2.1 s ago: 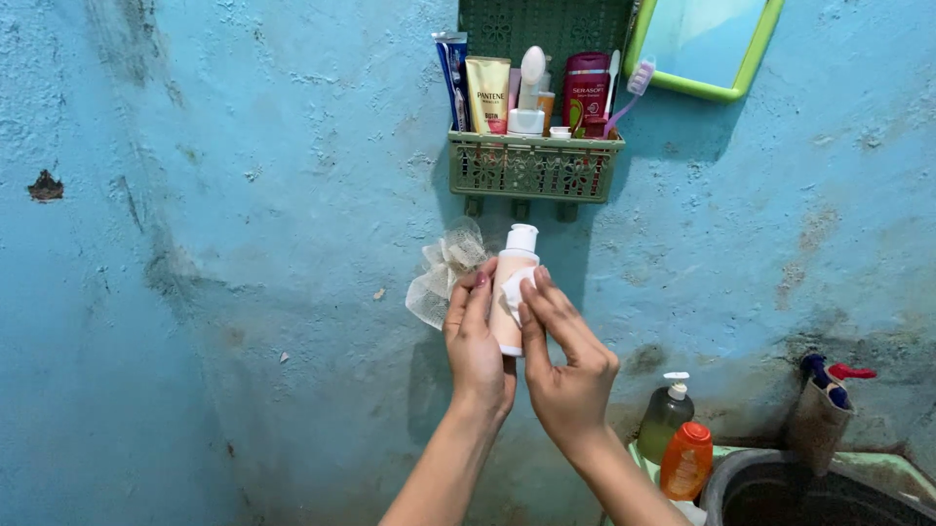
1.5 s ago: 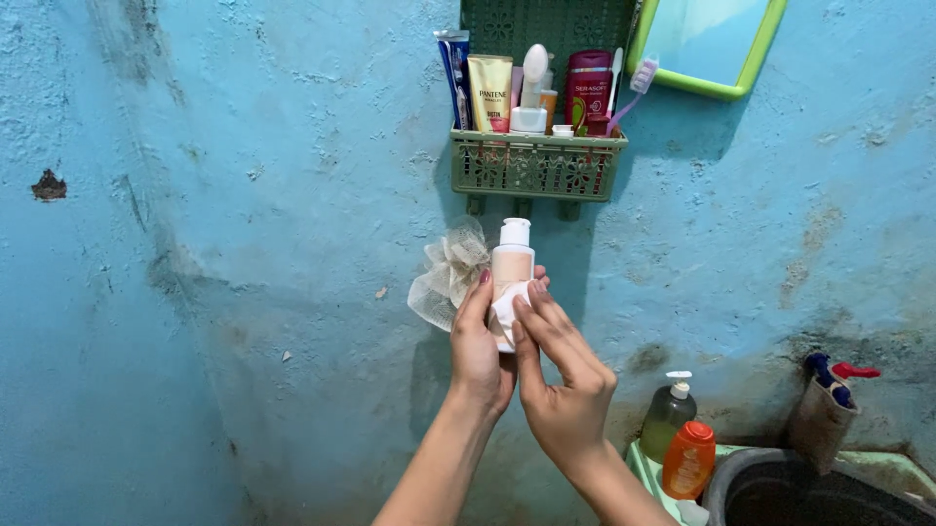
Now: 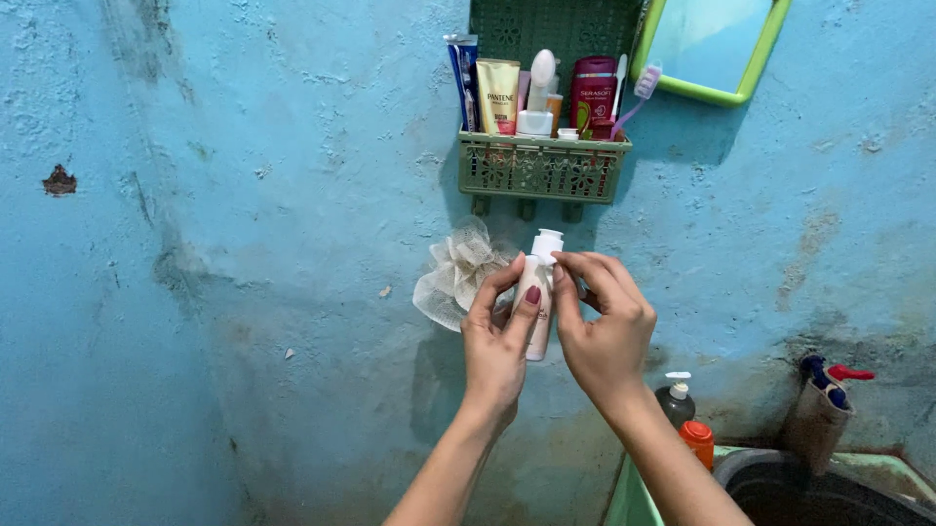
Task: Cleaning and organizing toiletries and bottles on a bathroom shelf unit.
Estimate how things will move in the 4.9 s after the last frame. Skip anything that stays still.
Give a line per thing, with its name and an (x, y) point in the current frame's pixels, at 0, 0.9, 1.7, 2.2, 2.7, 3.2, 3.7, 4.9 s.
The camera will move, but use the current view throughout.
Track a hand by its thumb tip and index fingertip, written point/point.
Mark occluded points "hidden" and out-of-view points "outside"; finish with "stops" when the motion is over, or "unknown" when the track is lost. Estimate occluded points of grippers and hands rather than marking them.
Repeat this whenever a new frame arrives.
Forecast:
white tissue: (547, 267) (542, 263) (566, 277) (571, 269) (577, 268) (560, 272) (552, 288) (532, 317)
left hand: (534, 290)/(527, 261) (525, 292)/(519, 258) (549, 294)/(536, 259) (530, 285)/(532, 253) (517, 280)/(553, 266) (519, 281)/(556, 283) (510, 278)/(548, 277) (514, 273)/(533, 263)
right hand: (561, 269)/(558, 253) (554, 267)/(552, 250) (576, 263)/(574, 249) (581, 260)/(576, 249) (589, 263)/(579, 253) (568, 273)/(561, 258) (556, 295)/(562, 267) (538, 338)/(544, 303)

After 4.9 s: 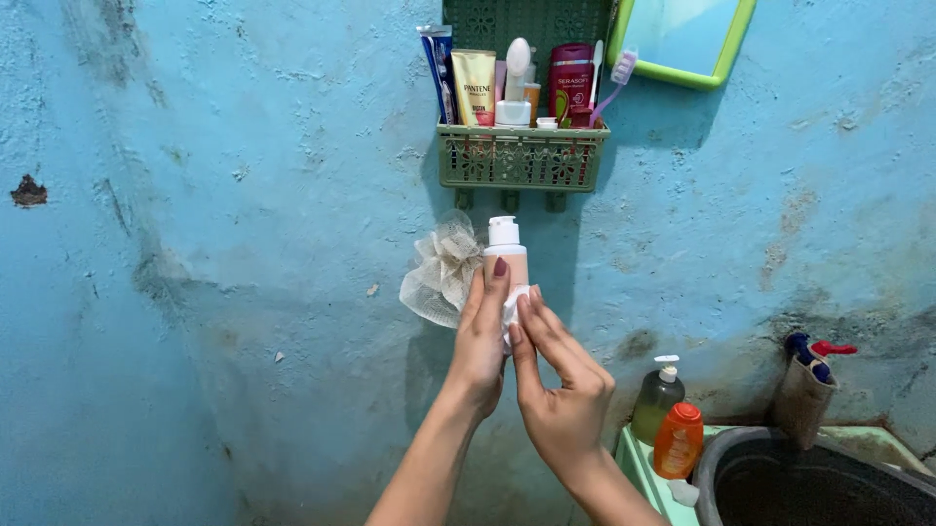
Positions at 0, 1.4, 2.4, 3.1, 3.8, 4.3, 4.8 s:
white tissue: (515, 310) (520, 317) (541, 325) (543, 322) (542, 331) stops
left hand: (496, 266)/(516, 255) (488, 260)/(526, 257) (495, 266)/(514, 272) (532, 285)/(495, 241) (523, 284)/(483, 248) (516, 284)/(491, 260) (497, 268)/(494, 252)
right hand: (521, 331)/(526, 295) (528, 323)/(526, 301) (557, 336)/(534, 326) (545, 324)/(529, 315) (541, 328)/(535, 324) (557, 327)/(544, 317) (548, 328)/(529, 321)

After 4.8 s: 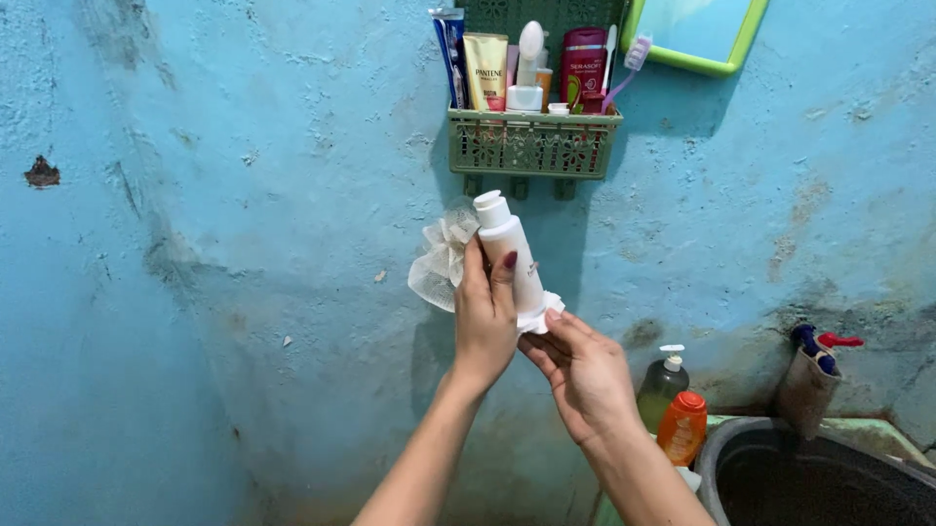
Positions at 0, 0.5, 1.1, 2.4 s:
white bottle with peach label: (512, 260) (507, 243) (533, 251) (504, 281)
white tissue: (544, 313) (573, 293) (531, 272) (532, 292)
left hand: (507, 252)/(503, 236) (507, 239)/(494, 220) (504, 248)/(544, 254) (466, 262)/(514, 240)
right hand: (555, 313)/(536, 306) (596, 298)/(588, 286) (541, 312)/(542, 258) (537, 321)/(537, 278)

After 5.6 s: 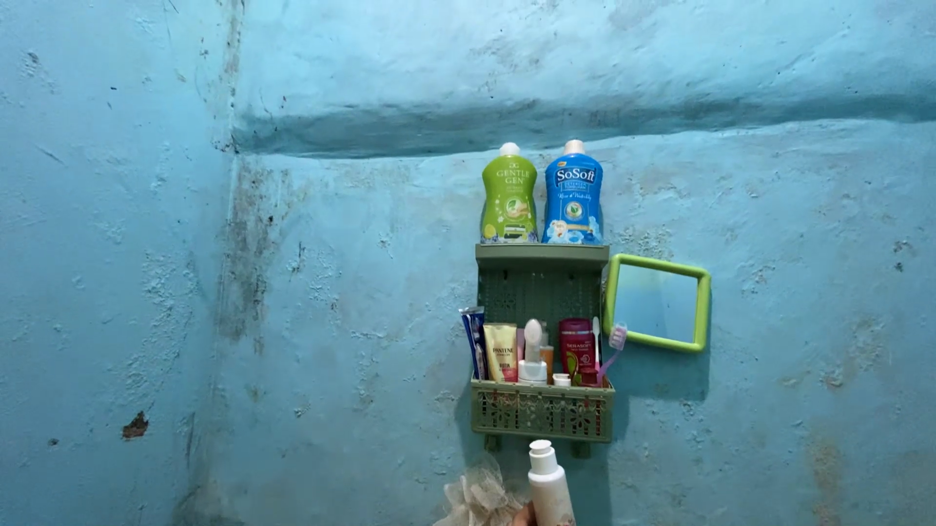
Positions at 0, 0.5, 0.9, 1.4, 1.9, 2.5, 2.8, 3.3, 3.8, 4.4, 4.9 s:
white bottle with peach label: hidden (557, 458) (559, 436) (547, 373) (551, 339) (544, 344) (541, 340) (530, 344) (534, 346) (530, 365) (528, 369)
white tissue: hidden hidden hidden (589, 409) (576, 338) (547, 324) (553, 351) (544, 372) (562, 376) (564, 437) (564, 440)

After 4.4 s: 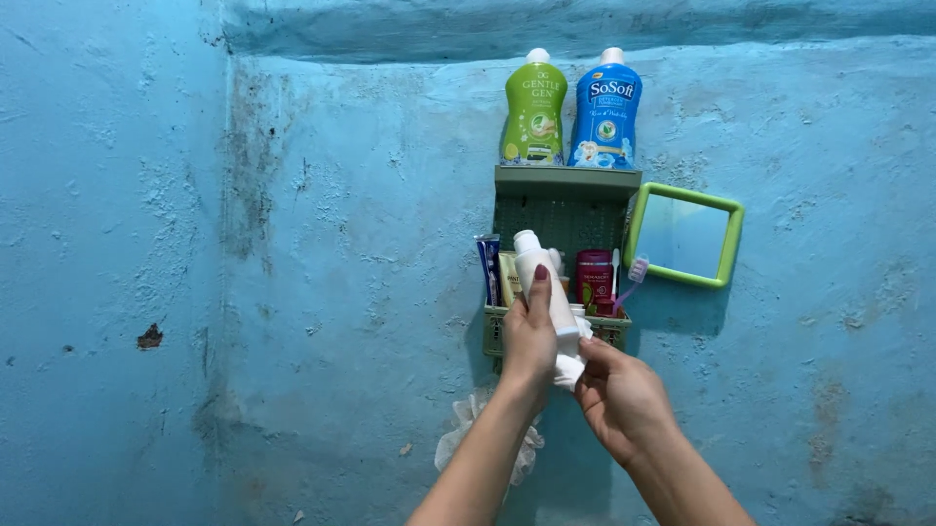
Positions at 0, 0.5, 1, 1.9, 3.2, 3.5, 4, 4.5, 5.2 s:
white bottle with peach label: (544, 286) (543, 289) (528, 301) (545, 359) (567, 404) (580, 409) (618, 391) (637, 331) (608, 311)
white tissue: (572, 359) (573, 362) (565, 383) (604, 370) (605, 423) (605, 428) (647, 410) (664, 343) (631, 320)
gold Pantene tube: (509, 278) (509, 278) (509, 278) (509, 278) (509, 278) (509, 278) (509, 278) (509, 278) (551, 298)
left hand: (537, 274)/(558, 295) (552, 289)/(557, 293) (530, 297)/(534, 297) (554, 352)/(558, 359) (572, 426)/(578, 403) (585, 448)/(593, 405) (620, 431)/(618, 386) (525, 325)/(525, 313) (521, 323)/(488, 306)
right hand: (595, 340)/(578, 335) (594, 353)/(583, 341) (588, 369)/(568, 360) (631, 358)/(620, 343) (570, 409)/(590, 413) (564, 420)/(592, 419) (603, 400)/(625, 399) (625, 331)/(642, 333) (600, 309)/(607, 309)

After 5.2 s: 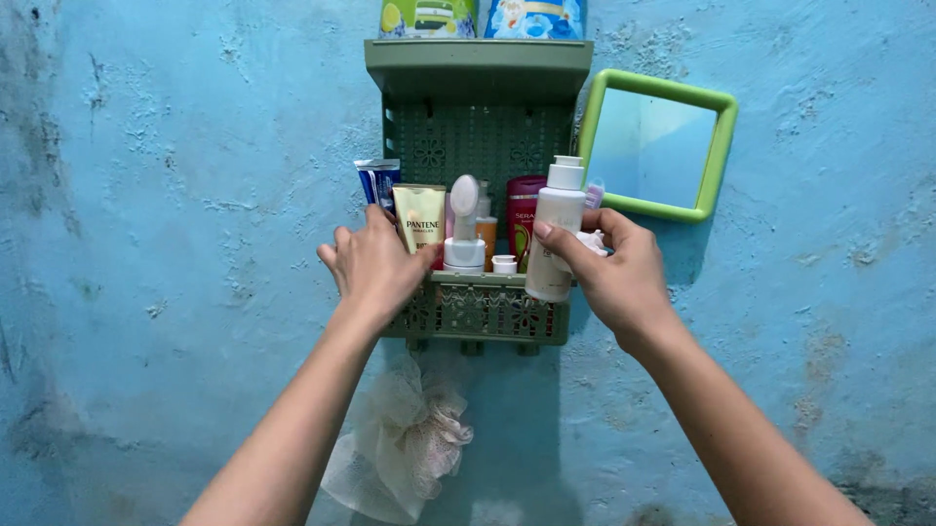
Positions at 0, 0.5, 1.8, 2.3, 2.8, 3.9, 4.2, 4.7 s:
white bottle with peach label: (556, 231) (549, 222) (510, 211) (494, 225) (491, 226) (488, 228) (483, 222) (475, 220)
white tissue: (591, 243) (584, 237) (540, 229) (518, 245) (519, 238) (509, 241) stops
gold Pantene tube: (421, 225) (416, 225) (399, 221) (390, 225) (391, 223) (393, 219) (379, 217) (381, 226)
white facial cleanser bottle with brush head: (464, 229) (464, 229) (451, 230) (437, 226) (439, 228) (438, 226) (429, 210) (432, 196)
left hand: (434, 251)/(386, 229) (415, 257)/(394, 239) (482, 256)/(451, 245) (460, 252)/(437, 234) (460, 252)/(431, 239) (462, 246)/(411, 191) (487, 221)/(445, 164) (496, 217)/(458, 212)
right hand: (544, 229)/(555, 226) (538, 222)/(554, 218) (494, 213)/(528, 208) (479, 229)/(504, 227) (475, 233)/(505, 226) (474, 239)/(512, 226) (482, 235)/(508, 221) (489, 239)/(501, 217)

